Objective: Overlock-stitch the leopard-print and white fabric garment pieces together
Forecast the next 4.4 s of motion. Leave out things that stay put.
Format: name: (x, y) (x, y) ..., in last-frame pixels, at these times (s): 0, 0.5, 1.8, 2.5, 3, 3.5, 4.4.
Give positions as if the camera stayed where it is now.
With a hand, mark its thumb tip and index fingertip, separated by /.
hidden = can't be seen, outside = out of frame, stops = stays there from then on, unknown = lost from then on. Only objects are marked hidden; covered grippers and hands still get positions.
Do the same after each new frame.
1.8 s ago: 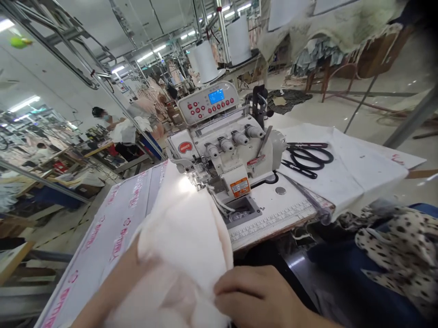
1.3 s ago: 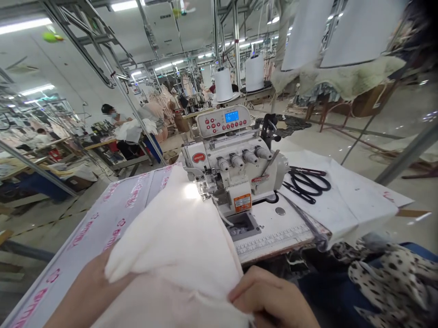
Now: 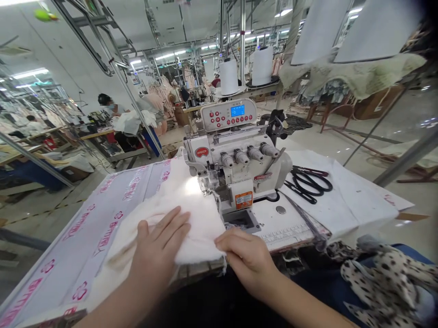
white and leopard-print fleece garment: (164, 228) (155, 228) (151, 246) (158, 247) (159, 243) (137, 241) (159, 252)
left hand: (173, 242)/(190, 227) (178, 204)/(192, 200) (163, 189)/(166, 194) (140, 229)/(146, 228) (160, 278)/(152, 241) (112, 206)/(115, 191) (158, 291)/(175, 278)
right hand: (228, 247)/(215, 255) (220, 215)/(209, 220) (235, 230)/(230, 227) (233, 233)/(230, 229) (207, 260)/(208, 243) (171, 268)/(166, 258) (219, 240)/(204, 237)

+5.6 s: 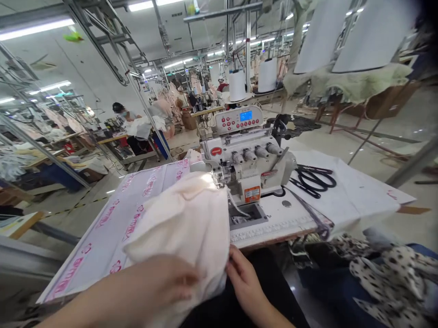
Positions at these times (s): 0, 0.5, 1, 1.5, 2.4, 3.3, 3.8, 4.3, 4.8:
white and leopard-print fleece garment: (185, 232) (190, 240) (197, 226) (201, 222) (194, 221) (190, 220) (186, 220) (192, 218) (189, 217)
right hand: (224, 261)/(219, 256) (220, 235)/(221, 234) (227, 229)/(237, 243) (223, 230)/(232, 243) (231, 223)/(240, 235) (231, 224)/(242, 233) (222, 221)/(226, 225) (232, 231)/(239, 244) (223, 314)/(220, 323)

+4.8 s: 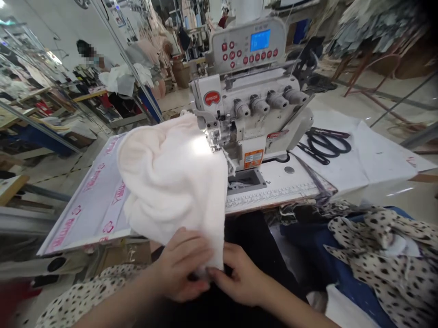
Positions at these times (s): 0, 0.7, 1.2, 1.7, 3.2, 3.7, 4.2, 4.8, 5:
white and leopard-print fleece garment: (177, 182) (160, 215) (157, 229) (153, 238) hidden (177, 180) (181, 170) (185, 166) (183, 165)
left hand: (203, 277)/(208, 249) (184, 311)/(202, 313) outside outside unknown
right hand: (212, 271)/(208, 279) outside outside outside unknown

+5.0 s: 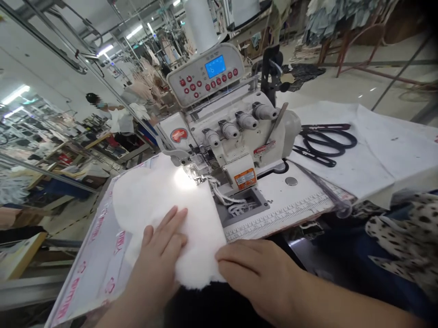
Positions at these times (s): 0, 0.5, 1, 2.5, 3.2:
white and leopard-print fleece garment: (164, 214) (153, 199) (142, 196) (144, 197) (103, 266)
left hand: (176, 253)/(183, 250) (163, 221)/(175, 210) (179, 212)/(192, 206) (154, 164)/(158, 162) (21, 313)/(25, 294)
right hand: (234, 271)/(224, 282) (219, 217)/(211, 226) (210, 200)/(202, 200) (239, 207)/(234, 203) (163, 283)/(161, 278)

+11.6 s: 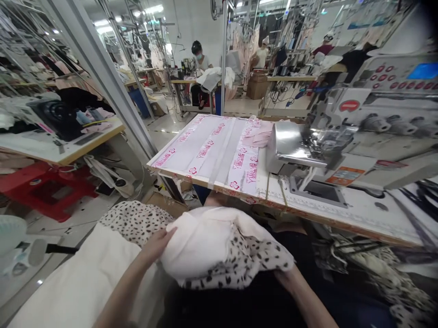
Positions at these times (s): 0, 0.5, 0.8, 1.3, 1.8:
white and leopard-print fleece garment: (222, 248) (214, 248) (190, 212) (90, 232) outside
left hand: (173, 222)/(174, 227) (186, 217)/(188, 215) (118, 192)/(124, 191) outside outside

